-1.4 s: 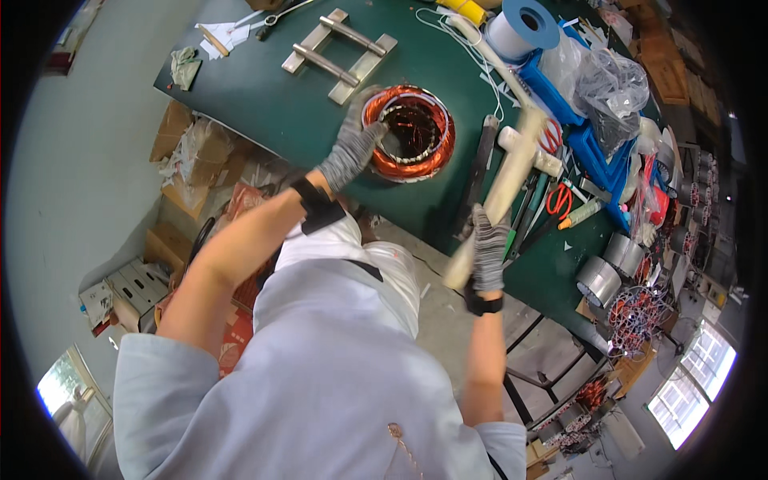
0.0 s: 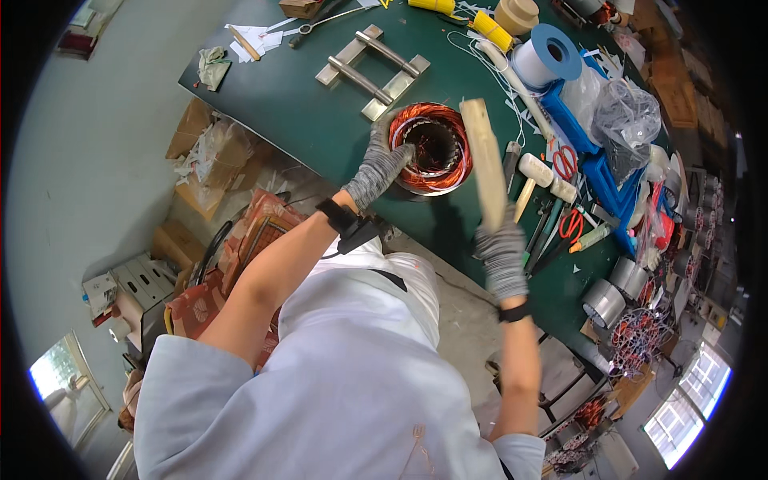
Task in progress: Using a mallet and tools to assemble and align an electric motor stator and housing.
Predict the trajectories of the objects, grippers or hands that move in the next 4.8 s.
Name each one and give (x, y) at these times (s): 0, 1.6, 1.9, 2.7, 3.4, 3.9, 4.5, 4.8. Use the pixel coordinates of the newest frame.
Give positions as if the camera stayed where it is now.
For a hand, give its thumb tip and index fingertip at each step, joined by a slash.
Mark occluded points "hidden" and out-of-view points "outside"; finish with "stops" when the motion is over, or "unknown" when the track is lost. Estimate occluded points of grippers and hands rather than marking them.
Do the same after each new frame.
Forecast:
pale wooden stick: (487, 172) (502, 172) (494, 148) (490, 151) (516, 158) (476, 124) (475, 168) (485, 133)
left hand: (410, 147)/(399, 114) (434, 131)/(436, 117) (433, 129)/(437, 117) (419, 138)/(424, 111) (417, 131)/(422, 104) (416, 124)/(421, 102) (405, 146)/(392, 121) (394, 204)/(399, 167)
right hand: (487, 228)/(509, 203) (508, 223)/(512, 206) (515, 187)/(518, 172) (499, 205)/(524, 182) (516, 207)/(526, 186) (519, 164)/(513, 136) (465, 202)/(481, 191) (479, 186)/(482, 175)

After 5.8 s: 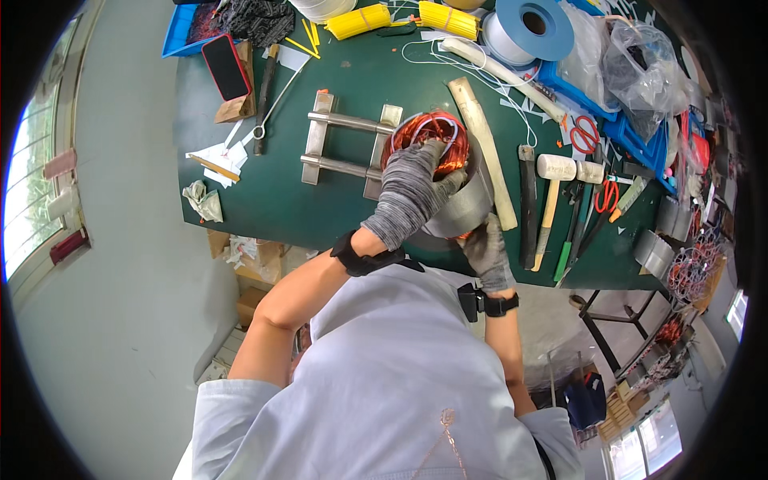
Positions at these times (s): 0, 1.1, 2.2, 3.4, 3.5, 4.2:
motor stator with copper windings: (442, 175) (440, 231) (456, 222) (449, 210) (448, 210) (450, 191)
pale wooden stick: (486, 151) (486, 151) (507, 193) (566, 194) (610, 206) (686, 344)
left hand: (461, 177)/(442, 151) (412, 229)/(403, 180) (444, 234)/(439, 219) (477, 242)/(454, 224) (473, 244)/(450, 226) (479, 219)/(465, 210)
right hand: (481, 221)/(478, 204) (483, 237)/(496, 207) (492, 227)/(514, 213) (575, 241)/(575, 220) (613, 253)/(610, 228) (629, 240)/(644, 230)

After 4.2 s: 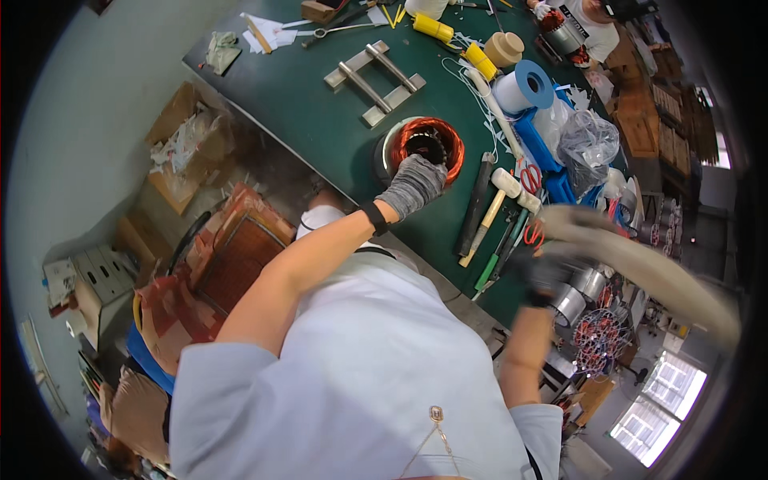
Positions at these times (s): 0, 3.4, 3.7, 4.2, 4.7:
motor stator with copper windings: (421, 152) (407, 160) (410, 160) (411, 162) (415, 172)
pale wooden stick: (636, 262) (460, 134) stops
white mallet with teal handle: (516, 230) (516, 230) (510, 228) (526, 223) (487, 192)
left hand: (435, 185)/(426, 174) (402, 200)/(415, 176) (325, 174)/(329, 152) (395, 158)/(403, 143) (400, 155)/(410, 151)
right hand: (561, 221)/(575, 212) (451, 189)/(458, 186) (492, 251)/(508, 247) (504, 269)/(498, 262) (478, 263)/(481, 258)

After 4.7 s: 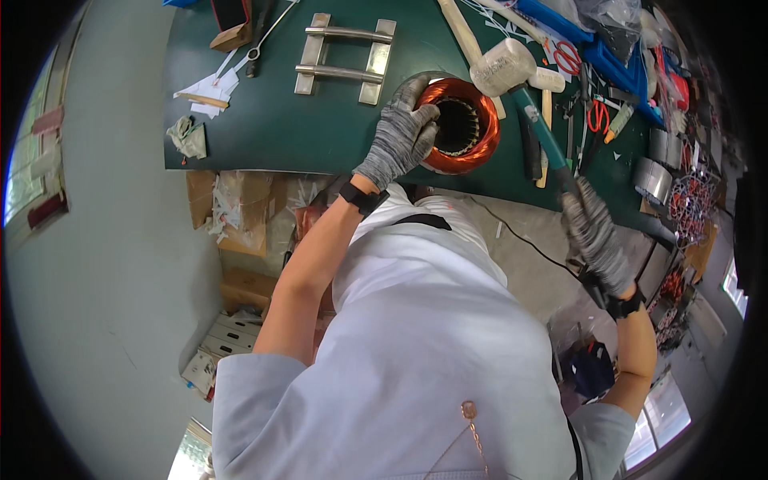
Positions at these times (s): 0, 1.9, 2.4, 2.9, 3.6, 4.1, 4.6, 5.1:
motor stator with copper windings: (451, 124) (458, 117) (449, 106) (449, 111) (455, 108) (466, 110) (454, 112) (461, 110)
white mallet with teal handle: (539, 127) hidden (486, 159) (493, 154) hidden hidden (482, 171) hidden
left hand: (426, 122)/(433, 112) (428, 111)/(436, 101) (421, 106)/(427, 94) (422, 95)/(428, 87) (437, 110)/(437, 97) (435, 99)/(440, 94) stops
right hand: (555, 210)/(557, 196) (617, 229)/(635, 200) (598, 203)/(616, 176) (566, 235)/(576, 187) unknown

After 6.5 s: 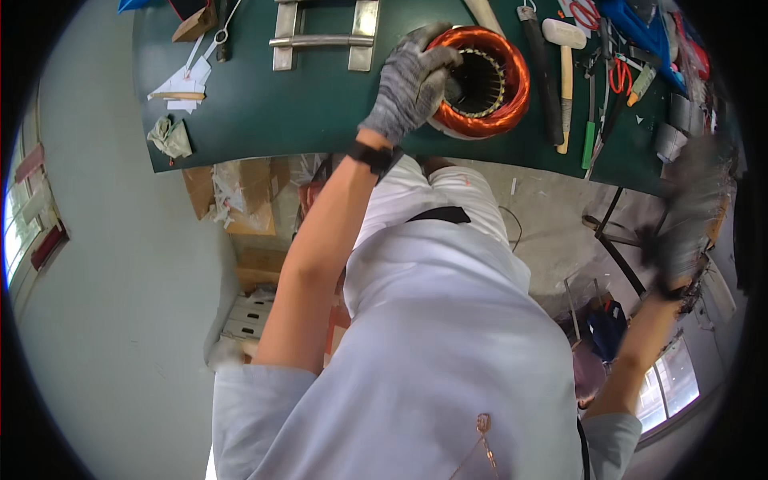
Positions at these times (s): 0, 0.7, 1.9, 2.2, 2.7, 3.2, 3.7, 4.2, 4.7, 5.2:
motor stator with copper windings: (472, 82) (442, 84) (473, 77) (466, 78) (454, 80) (454, 80) (454, 80) (459, 73) (451, 73) (442, 70)
pale wooden stick: (485, 16) (485, 16) (485, 16) (485, 16) (485, 16) (485, 16) outside (532, 20) (507, 74) (520, 77)
white mallet with teal handle: hidden hidden (519, 135) (540, 131) (569, 126) (597, 94) stops
left hand: (432, 70)/(450, 59) (417, 64)/(433, 56) (436, 63)/(447, 54) (431, 71)/(442, 63) (338, 53)/(343, 27) (344, 132)/(344, 116) (363, 123)/(357, 108) (407, 78)/(378, 47) (405, 70)/(377, 46) (396, 67)/(374, 38)
right hand: (671, 183)/(682, 160) (649, 168)/(648, 133) (613, 190)/(621, 168) (667, 145)/(667, 108) (531, 173)/(540, 166) (564, 89)/(581, 81) (457, 24)/outside (484, 37)/(491, 17) (477, 97)/(489, 78) (483, 96)/(482, 79)

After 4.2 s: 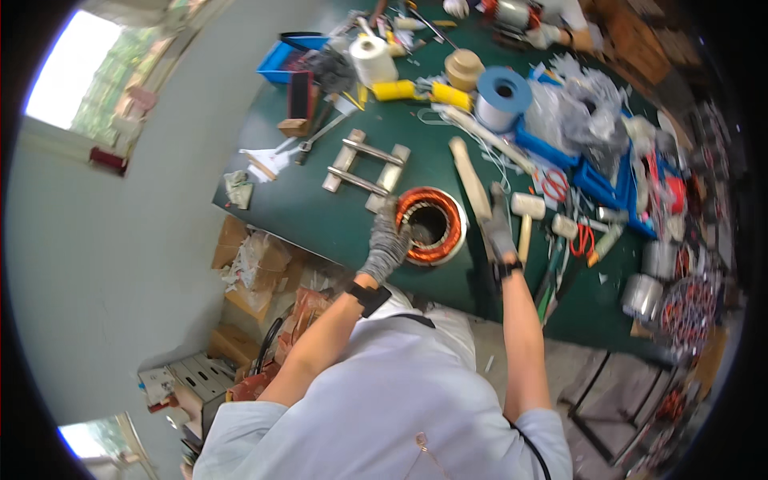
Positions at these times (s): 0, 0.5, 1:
pale wooden stick: (474, 188) (470, 235) (463, 227)
right hand: (473, 214)/(485, 199) (463, 267)/(478, 253) (460, 261)/(466, 249)

